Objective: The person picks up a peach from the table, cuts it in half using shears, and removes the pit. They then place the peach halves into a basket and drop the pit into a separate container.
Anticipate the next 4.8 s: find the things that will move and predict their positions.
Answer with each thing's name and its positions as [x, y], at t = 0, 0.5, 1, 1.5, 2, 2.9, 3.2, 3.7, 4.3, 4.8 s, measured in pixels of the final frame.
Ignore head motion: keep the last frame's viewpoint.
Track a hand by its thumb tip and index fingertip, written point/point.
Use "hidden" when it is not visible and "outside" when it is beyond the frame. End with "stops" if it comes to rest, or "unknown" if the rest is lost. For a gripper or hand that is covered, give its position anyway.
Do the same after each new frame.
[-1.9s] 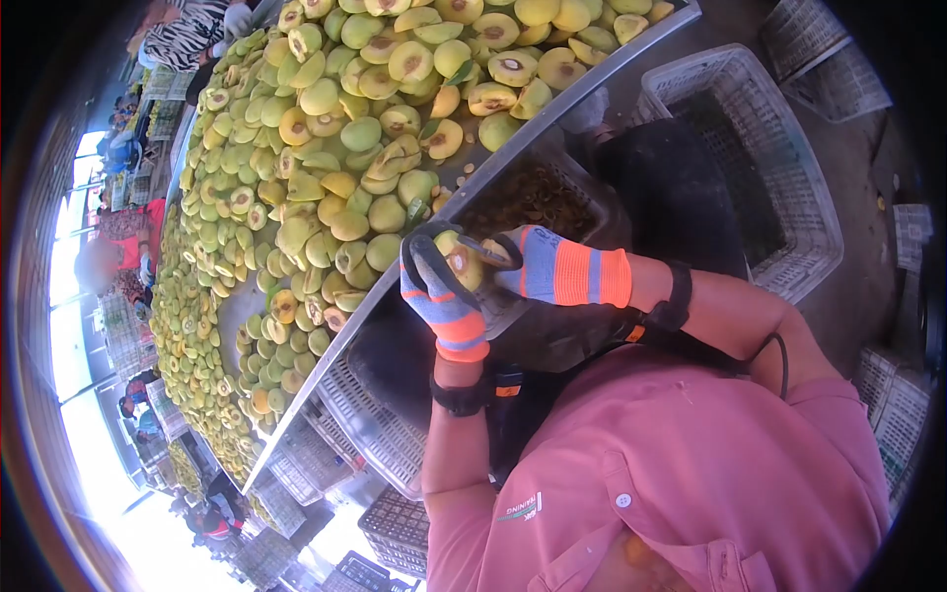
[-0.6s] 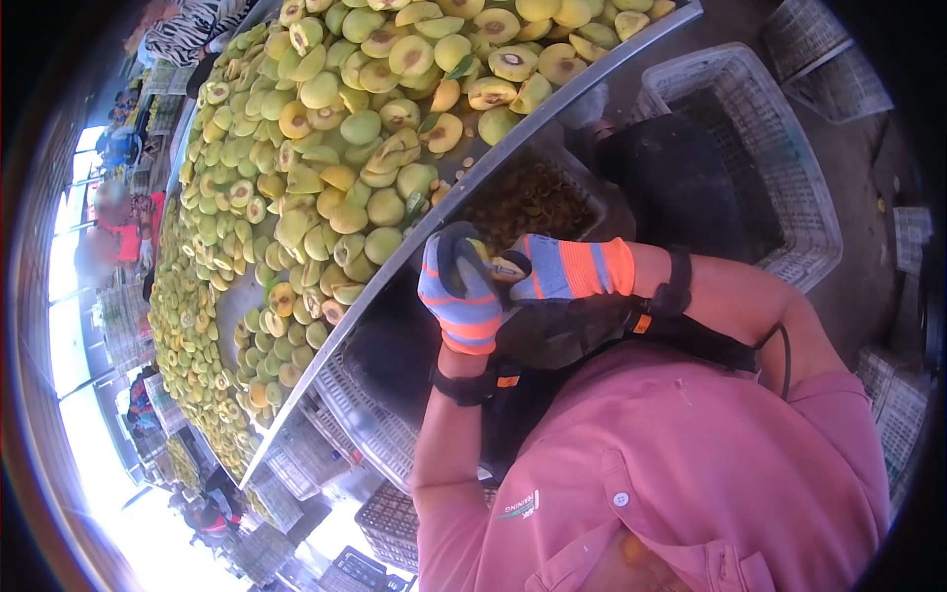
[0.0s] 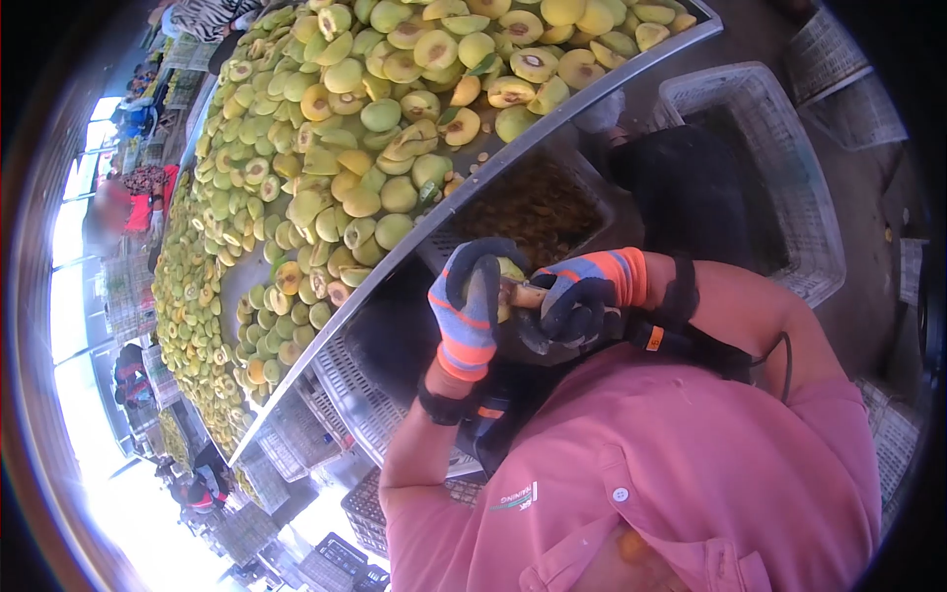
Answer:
small wooden-handled pitting knife: [527, 296] [522, 230] [505, 247] [500, 256] [495, 271] [494, 214] [488, 208] [490, 243] [494, 248] [508, 265]
yellow-green peach half: [505, 284] [433, 299] hidden hidden hidden hidden hidden hidden hidden hidden
yellow-green peach half: [354, 277] [354, 277] [354, 277] [354, 277] [384, 267] [450, 247] [466, 250] [446, 249] [466, 237] [488, 259]
left hand: [499, 268]/[503, 247] [451, 287]/[425, 267] [335, 365]/[334, 356] [352, 346]/[349, 338] [355, 262]/[336, 284] [441, 232]/[443, 221] [484, 239]/[451, 212] [464, 239]/[443, 223] [454, 230]/[463, 218] [472, 232]/[480, 236]
right hand: [547, 326]/[543, 341] [502, 256]/[498, 268] [490, 271]/[512, 290] [488, 280]/[513, 296] [486, 297]/[502, 306] [476, 240]/[467, 221] [477, 234]/[469, 201] [476, 271]/[470, 252] [488, 272]/[492, 268] [525, 286]/[526, 274]

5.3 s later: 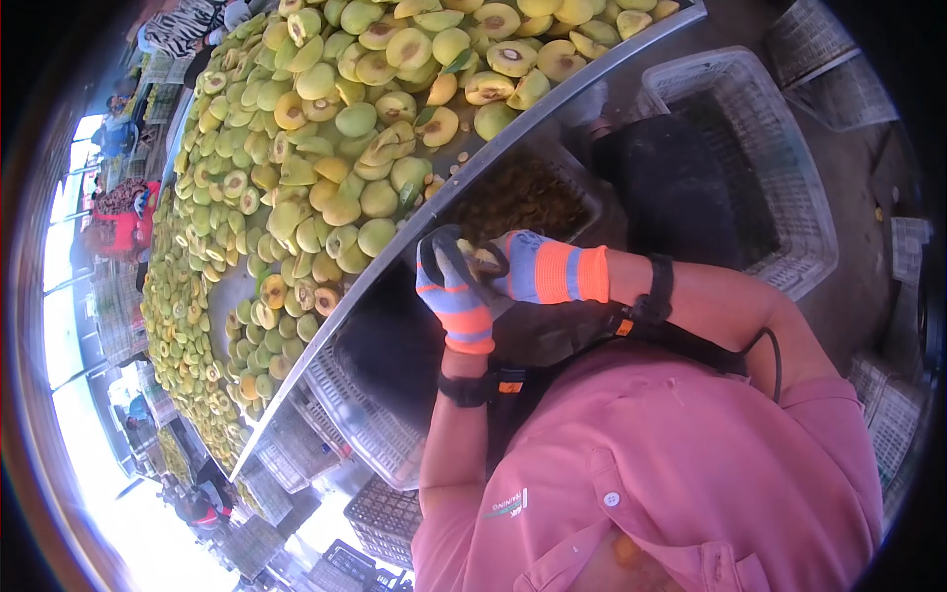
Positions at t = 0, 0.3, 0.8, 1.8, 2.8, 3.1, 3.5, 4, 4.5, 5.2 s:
small wooden-handled pitting knife: [487, 262] [491, 264] [504, 274] [513, 307] [497, 285] [497, 288] [455, 241] [471, 201] [463, 225] [465, 205]
yellow-green peach half: [465, 253] [465, 252] [488, 266] [489, 288] hidden hidden hidden hidden hidden hidden
golden yellow peach half: [327, 268] [327, 268] [327, 268] [327, 268] [327, 268] [317, 267] [386, 263] [430, 222] [430, 237] [435, 247]
left hand: [444, 240]/[454, 232] [446, 237]/[460, 234] [484, 244]/[493, 248] [490, 273]/[498, 267] [339, 282]/[310, 256] [329, 273]/[311, 254] [367, 255]/[373, 240] [393, 218]/[416, 195] [390, 224]/[407, 207] [450, 247]/[417, 205]
right hand: [490, 284]/[490, 275] [489, 289]/[490, 280] [517, 306]/[519, 304] [528, 342]/[519, 347] [496, 310]/[509, 301] [502, 314]/[512, 303] [440, 264]/[448, 276] [450, 225]/[456, 240] [458, 251]/[455, 238] [457, 235]/[450, 211]

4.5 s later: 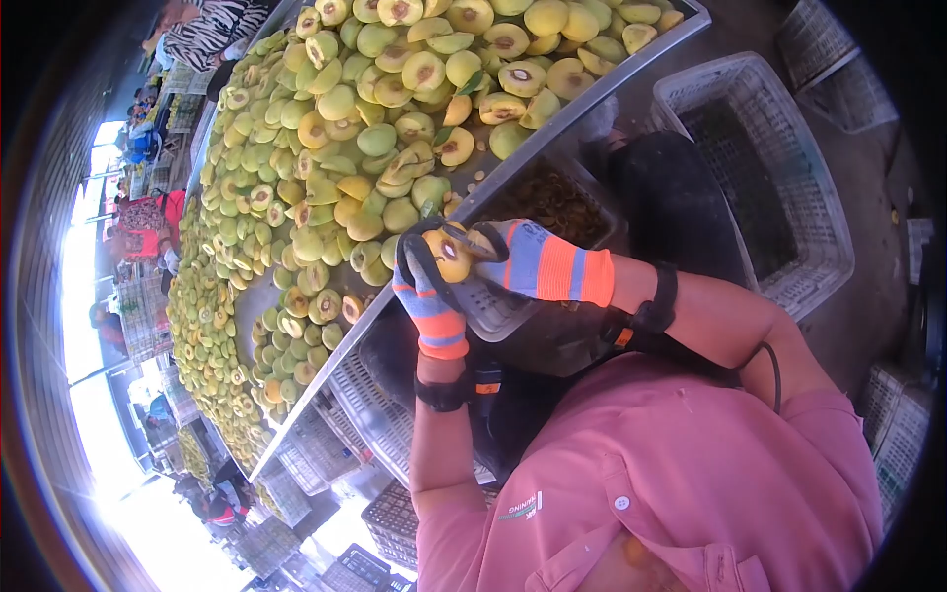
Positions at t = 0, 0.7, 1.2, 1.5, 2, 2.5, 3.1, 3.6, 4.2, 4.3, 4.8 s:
small wooden-handled pitting knife: [478, 243] [479, 224] [485, 252] [483, 259] [494, 262] [500, 268] [504, 276] [502, 297] [514, 254] [515, 250] [492, 263]
golden yellow peach half: [447, 255] [451, 263] [448, 253] [448, 250] [462, 246] [478, 253] [484, 253] [485, 279] [433, 323] [353, 360] hidden
left hand: [409, 242]/[425, 226] [466, 264]/[435, 225] [450, 242]/[437, 225] [427, 238]/[441, 224] [458, 242]/[458, 221] [461, 242]/[473, 231] [473, 245]/[482, 230] [472, 261]/[492, 253] [421, 308]/[424, 295] [344, 352]/[344, 338] [335, 300]/[310, 306]
right hand: [473, 268]/[470, 255] [471, 254]/[466, 230] [481, 277]/[480, 271] [474, 284]/[474, 280] [490, 292]/[493, 291] [522, 315]/[513, 300] [510, 304]/[522, 308] [519, 323]/[514, 341] [505, 275]/[499, 285] [501, 267]/[492, 279] [483, 291]/[499, 302]

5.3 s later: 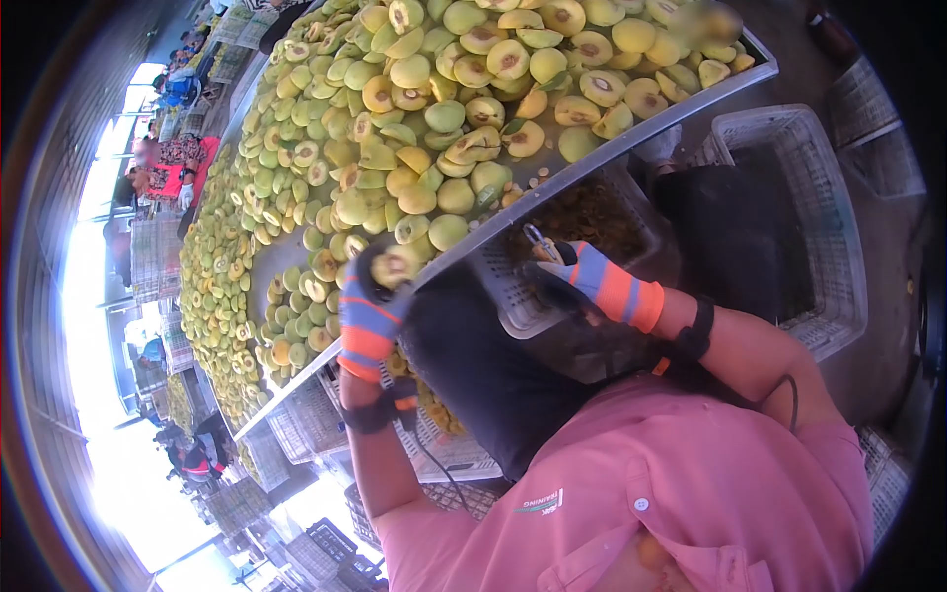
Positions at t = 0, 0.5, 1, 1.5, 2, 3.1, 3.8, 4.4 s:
small wooden-handled pitting knife: [547, 252] [553, 237] [549, 257] [559, 266] [554, 270] [568, 267] [549, 270] [550, 255]
yellow-green peach half: [394, 268] [520, 248] [521, 248] [536, 257] [542, 261] hidden hidden hidden
yellow-green peach half: [351, 246] [351, 246] [351, 246] [351, 246] [351, 246] [351, 246] [362, 248] [508, 249]
left hand: [410, 281]/[387, 247] [514, 233]/[513, 221] [497, 230]/[517, 223] [516, 227]/[531, 230] [524, 232]/[537, 231] [364, 324]/[359, 318] [366, 244]/[344, 236] [511, 262]/[503, 234]
right hand: [531, 268]/[542, 285] [540, 261]/[535, 266] [539, 282]/[541, 289] [557, 290]/[566, 294] [548, 297]/[559, 298] [555, 287]/[559, 306] [538, 295]/[545, 306] [540, 275]/[536, 276]

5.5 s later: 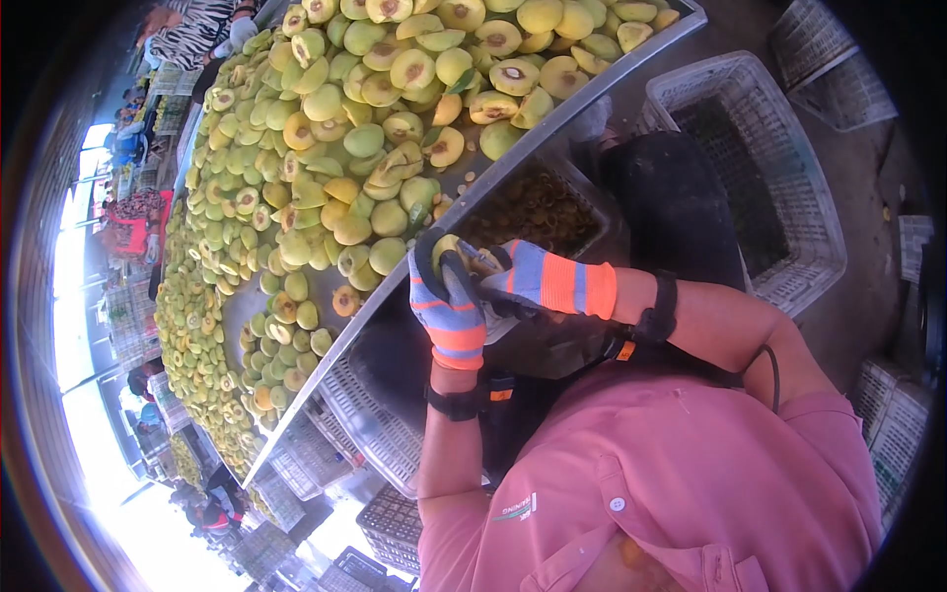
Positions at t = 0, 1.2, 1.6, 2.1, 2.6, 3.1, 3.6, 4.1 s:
small wooden-handled pitting knife: [487, 262] [496, 267] [501, 267] [502, 277] [499, 278] [504, 273] [509, 273] [501, 273]
yellow-green peach half: [450, 256] [467, 254] [475, 251] [481, 264] [479, 266] [485, 263] [487, 268] [487, 260]
left hand: [447, 252]/[444, 233] [463, 257]/[461, 230] [468, 250]/[470, 229] [466, 253]/[481, 246] [463, 249]/[474, 247] [467, 245]/[479, 243] [476, 254]/[483, 239] [467, 241]/[477, 235]
right hand: [474, 294]/[486, 295] [487, 296]/[497, 302] [499, 295]/[504, 304] [505, 300]/[515, 294] [501, 303]/[513, 298] [506, 300]/[517, 296] stops

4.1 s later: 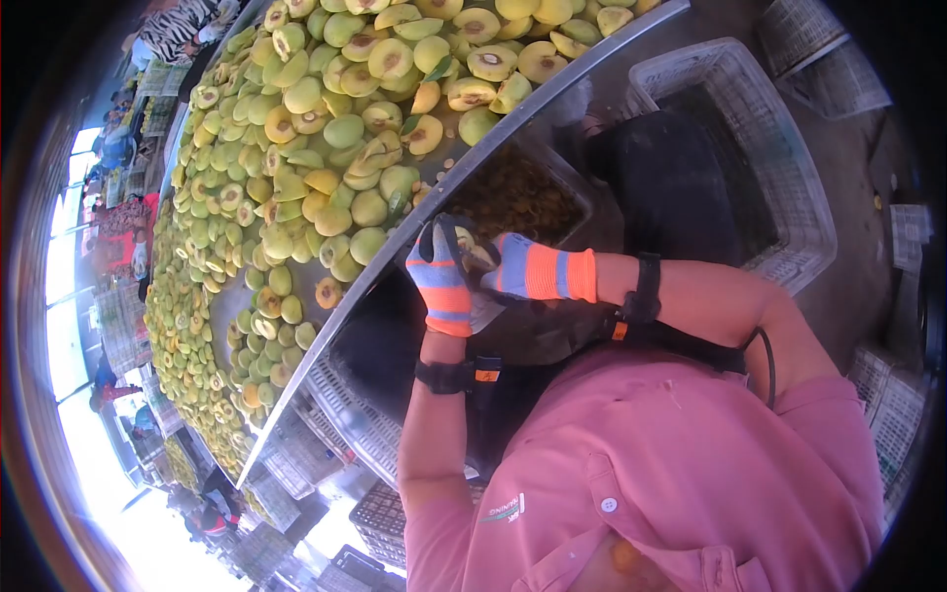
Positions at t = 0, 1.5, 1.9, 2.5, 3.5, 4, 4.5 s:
small wooden-handled pitting knife: [479, 258] [491, 234] [483, 223] [467, 244] [467, 229] [470, 234] [458, 239]
yellow-green peach half: [465, 244] [478, 259] [443, 232] [422, 255] [403, 241] [440, 280] [432, 269]
left hand: [445, 227]/[456, 220] [461, 244]/[438, 210] [450, 237]/[423, 209] [399, 245]/[407, 219] [398, 239]/[388, 217] [433, 267]/[417, 242] [363, 248]/[403, 228]
right hand: [487, 285]/[499, 283] [477, 267]/[464, 259] [468, 276]/[445, 259] [462, 274]/[448, 268] [450, 259]/[447, 253] [467, 268]/[447, 254] [441, 267]/[430, 243]

